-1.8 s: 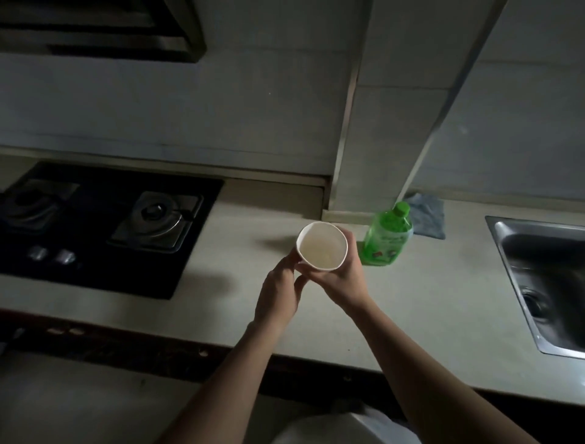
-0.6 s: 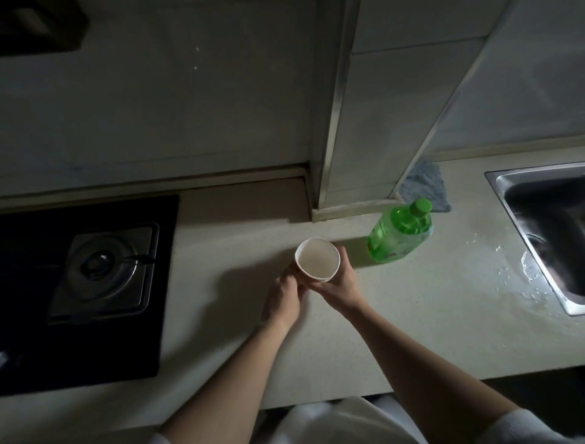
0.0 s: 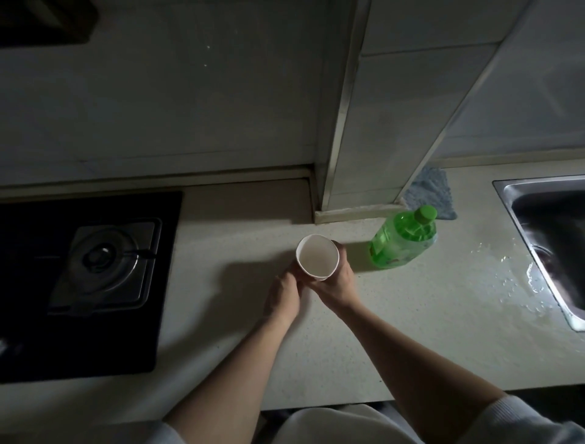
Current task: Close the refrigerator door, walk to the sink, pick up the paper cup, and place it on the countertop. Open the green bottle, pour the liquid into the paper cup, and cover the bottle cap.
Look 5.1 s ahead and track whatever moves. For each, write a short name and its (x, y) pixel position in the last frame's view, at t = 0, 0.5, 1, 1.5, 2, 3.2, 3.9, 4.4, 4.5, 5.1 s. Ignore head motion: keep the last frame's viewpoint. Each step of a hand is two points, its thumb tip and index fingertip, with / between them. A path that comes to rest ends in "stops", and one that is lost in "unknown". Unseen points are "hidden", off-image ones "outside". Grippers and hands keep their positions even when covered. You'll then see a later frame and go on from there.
green plastic bottle: (402, 240) (402, 240) (402, 240) (402, 240) (403, 239) (394, 275) (385, 266) (395, 255) (399, 255) (390, 256)
green bottle cap: (426, 214) (426, 214) (426, 214) (426, 214) (425, 215) hidden hidden (394, 225) (412, 225) (410, 221)
left hand: (288, 277)/(288, 278) (292, 285)/(290, 284) (302, 299)/(299, 295) (374, 295)/(367, 293) (361, 287)/(355, 289) (407, 233)/(394, 230) (377, 212)/(352, 219) (408, 211)/(361, 215) (413, 228)/(378, 205) (397, 204)/(360, 209)
right hand: (295, 275)/(325, 244) (297, 283)/(322, 251) (333, 287)/(352, 264) (411, 287)/(430, 266) (396, 261)/(411, 218) (386, 302)/(394, 245) (374, 292)/(388, 236) (381, 279)/(401, 226) (387, 279)/(402, 224) (377, 280)/(394, 228)

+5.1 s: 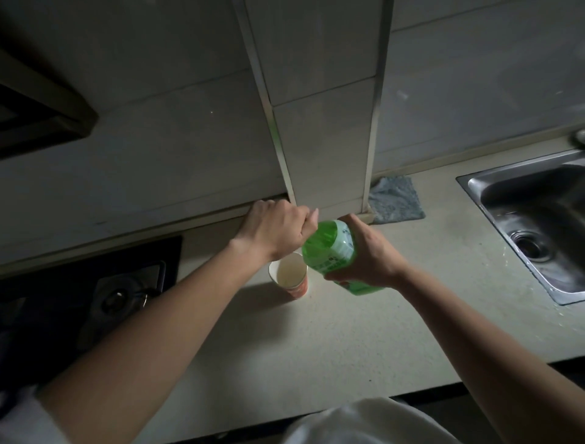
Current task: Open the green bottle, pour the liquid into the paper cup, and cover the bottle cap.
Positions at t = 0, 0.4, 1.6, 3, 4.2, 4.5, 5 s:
left hand: (318, 208)/(299, 218) (319, 219)/(307, 208) (323, 212)/(299, 216) (317, 204)/(298, 214) (313, 219)/(295, 209) (306, 225)/(313, 199) (302, 228)/(314, 202)

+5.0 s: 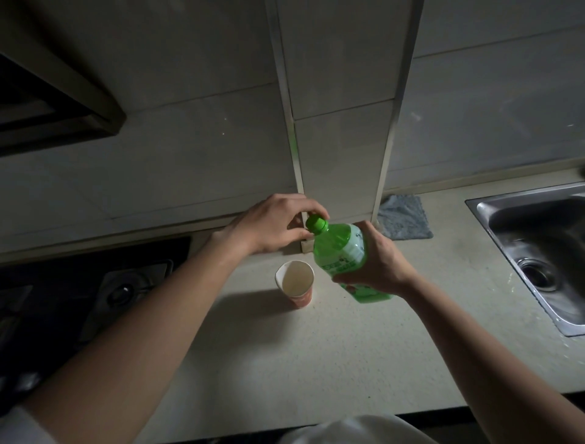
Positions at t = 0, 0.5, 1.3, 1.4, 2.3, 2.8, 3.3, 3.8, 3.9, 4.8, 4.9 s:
green plastic bottle: (347, 258) (347, 258) (345, 256) (344, 255) (348, 263) (349, 259) (346, 258) (346, 254) (349, 253) (356, 250) (354, 250)
green bottle cap: (314, 223) (314, 222) (306, 216) (300, 215) (249, 252) (255, 250) stops
left hand: (314, 238)/(328, 213) (313, 239)/(331, 210) (315, 232)/(316, 213) (308, 229)/(307, 213) (259, 255)/(251, 248) (265, 253)/(258, 245) (269, 256)/(261, 247) (262, 256)/(256, 247) (262, 255)/(255, 247) (265, 255)/(259, 247) (266, 255)/(260, 247)
right hand: (336, 280)/(346, 234) (334, 279)/(347, 234) (332, 277)/(343, 231) (333, 276)/(342, 230) (343, 286)/(340, 239) (344, 281)/(339, 232) (344, 279)/(335, 230) (344, 277)/(334, 228) (347, 275)/(337, 227) (355, 275)/(342, 225) (353, 275)/(340, 225)

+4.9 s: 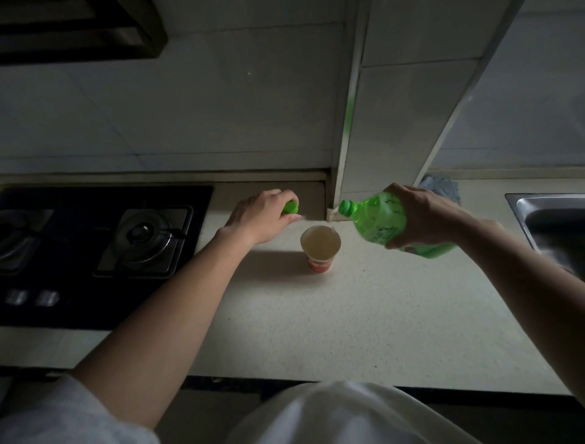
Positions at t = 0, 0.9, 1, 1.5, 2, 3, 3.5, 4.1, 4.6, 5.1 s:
green plastic bottle: (395, 223) (391, 222) (392, 221) (395, 224) (401, 221) (402, 216) (410, 214) (403, 217) stops
right hand: (389, 248)/(384, 195) (385, 247)/(378, 194) (387, 246)/(379, 194) (389, 248)/(382, 195) (396, 246)/(389, 194) (397, 241)/(388, 188) (405, 241)/(397, 187) (397, 242)/(388, 189) stops

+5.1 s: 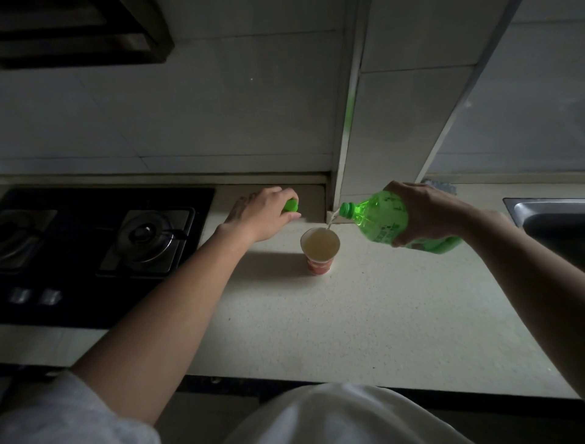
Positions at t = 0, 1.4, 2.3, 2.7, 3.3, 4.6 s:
green bottle cap: (291, 205) (294, 212) stops
left hand: (300, 215)/(294, 206) (305, 219)/(297, 210) (309, 222)/(301, 213) stops

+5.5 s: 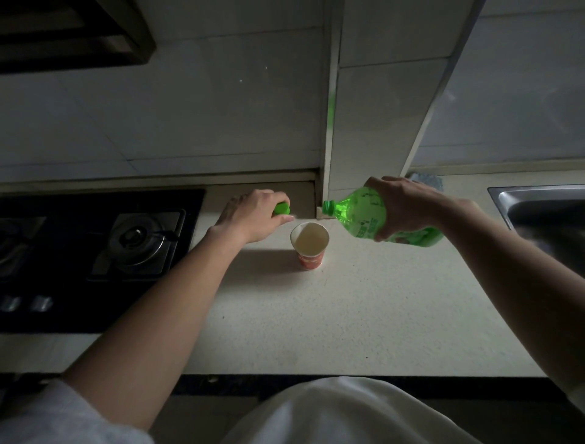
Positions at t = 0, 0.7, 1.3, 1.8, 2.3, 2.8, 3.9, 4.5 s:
green plastic bottle: (381, 216) (382, 214) (381, 215) (377, 221) (373, 240) (388, 239) (394, 235) (391, 234)
green bottle cap: (282, 209) (280, 209) (280, 208) (282, 198) (301, 193) (361, 200) (368, 195) (366, 191)
left hand: (294, 216)/(285, 209) (293, 217)/(283, 210) (292, 215)/(283, 208) (294, 207)/(289, 197) (312, 204)/(305, 190) (380, 201)/(355, 196) (368, 215)/(384, 192) (371, 200)/(374, 187)
right hand: (376, 238)/(364, 185) (377, 237)/(366, 184) (376, 238)/(362, 184) (371, 240)/(366, 190) (362, 259)/(370, 214) (373, 259)/(388, 212) (379, 250)/(395, 207) (374, 250)/(393, 207)

